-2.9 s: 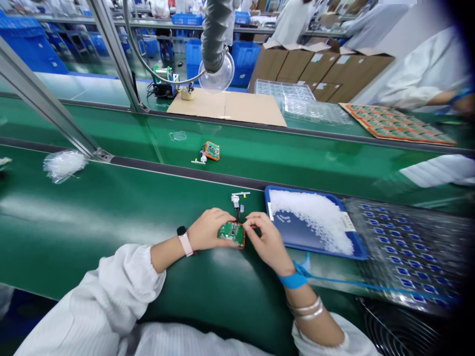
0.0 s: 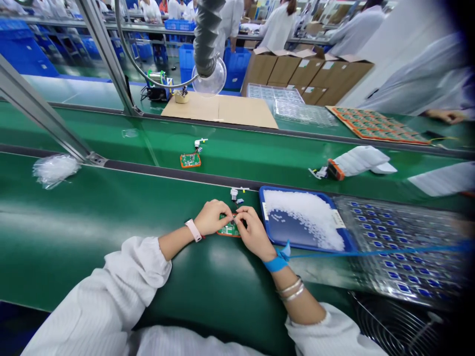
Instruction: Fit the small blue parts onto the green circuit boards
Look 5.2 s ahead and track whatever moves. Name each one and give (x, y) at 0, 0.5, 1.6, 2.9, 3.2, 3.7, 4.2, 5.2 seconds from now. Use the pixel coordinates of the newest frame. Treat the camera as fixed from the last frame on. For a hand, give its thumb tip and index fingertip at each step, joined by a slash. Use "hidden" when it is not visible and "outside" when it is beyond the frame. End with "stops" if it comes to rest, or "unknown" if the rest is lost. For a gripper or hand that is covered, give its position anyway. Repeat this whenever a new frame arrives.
green circuit board in orange housing: (229, 227) (230, 225) (230, 231) (237, 147) (216, 156) (211, 156) (196, 152) (196, 152)
green circuit board in orange housing: (335, 170) (335, 170) (335, 170) (335, 170) (335, 170) (335, 170) (335, 170) (252, 151)
left hand: (232, 218)/(232, 221) (234, 233)/(233, 217) (237, 222)/(237, 226) (226, 163)/(219, 142) (208, 167)/(206, 152) (207, 164)/(206, 153) (208, 164)/(206, 155) (243, 167)/(243, 161)
right hand: (237, 218)/(237, 223) (259, 215)/(257, 219) (240, 222)/(238, 226) (292, 216)/(283, 213) (293, 218)/(284, 215) (289, 218)/(279, 215) stops

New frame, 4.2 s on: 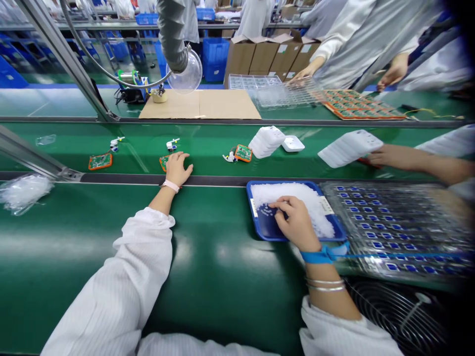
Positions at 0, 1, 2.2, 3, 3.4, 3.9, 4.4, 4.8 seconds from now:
green circuit board in orange housing: (243, 153) (228, 150) (215, 159) (214, 231) (213, 234) (211, 242) stops
left hand: (191, 165)/(189, 156) (228, 165)/(227, 158) (215, 170)/(209, 156) (213, 243)/(220, 217) (219, 245)/(222, 219) (224, 233)/(225, 227) (221, 229)/(222, 232) (219, 226)/(221, 231)
right hand: (278, 211)/(268, 208) (277, 210)/(268, 209) (276, 210)/(269, 207) (274, 212)/(267, 208) (273, 209)/(273, 212) (256, 215)/(255, 219) (225, 228)/(225, 235) (224, 227)/(224, 235)

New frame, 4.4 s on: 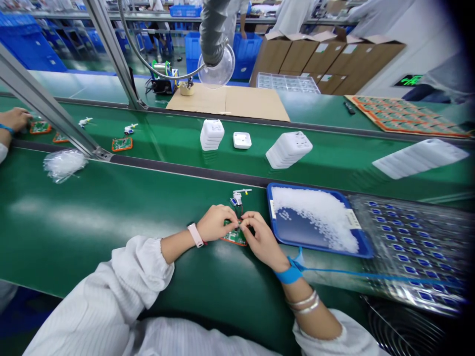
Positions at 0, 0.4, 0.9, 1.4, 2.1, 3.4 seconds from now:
green circuit board in orange housing: (235, 234) (235, 233) (240, 229) (237, 231) (236, 233) (189, 152)
left hand: (238, 224)/(238, 228) (236, 222)/(237, 226) (241, 247)/(242, 218) (243, 225)/(244, 223) (239, 221)/(239, 225) (193, 158)/(183, 144)
right hand: (242, 224)/(242, 231) (241, 223)/(241, 230) (295, 217)/(295, 221) (261, 220)/(260, 225) (243, 222)/(244, 229) (260, 219)/(255, 217)

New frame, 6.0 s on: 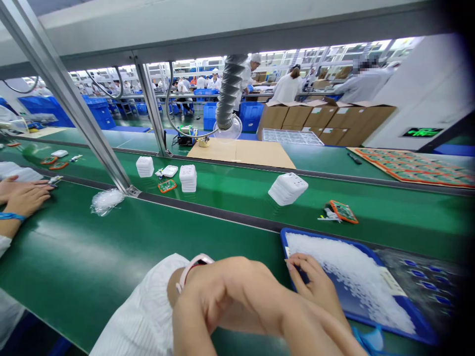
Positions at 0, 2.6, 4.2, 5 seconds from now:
green circuit board in orange housing: (344, 211) (344, 211) (254, 196) (257, 254)
left hand: (214, 280)/(260, 295) (301, 232)/(296, 232) (260, 201)/(251, 193) (245, 266)/(256, 244)
right hand: (290, 265)/(285, 265) (288, 264)/(286, 268) (287, 269)/(284, 268) (315, 268)/(315, 273)

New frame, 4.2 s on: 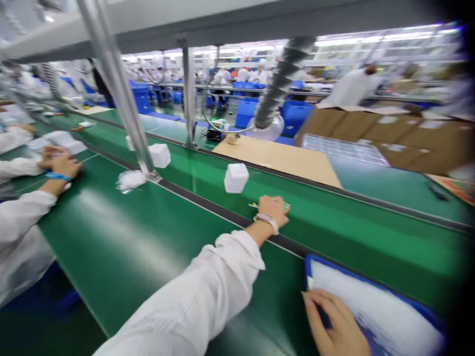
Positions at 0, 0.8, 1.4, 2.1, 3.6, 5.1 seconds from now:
green circuit board in orange housing: (282, 208) (272, 273) (260, 289) (255, 294) (261, 297) (264, 197)
left hand: (287, 216)/(278, 203) (256, 281)/(274, 263) (255, 308)/(269, 279) (263, 285)/(261, 288) (270, 287)/(271, 289) (263, 206)/(259, 186)
right hand: (307, 303)/(303, 299) (345, 314)/(344, 319) (341, 315)/(339, 321) (268, 287)/(265, 291) (278, 291)/(273, 294) (367, 327)/(353, 316)

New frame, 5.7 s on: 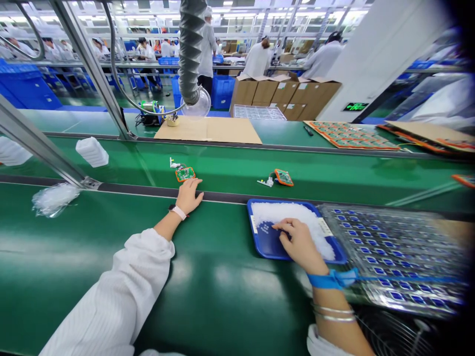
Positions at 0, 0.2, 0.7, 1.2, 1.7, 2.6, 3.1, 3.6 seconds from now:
left hand: (202, 193)/(202, 181) (203, 204)/(204, 193) (199, 214)/(200, 202) (198, 214)/(200, 203) unknown

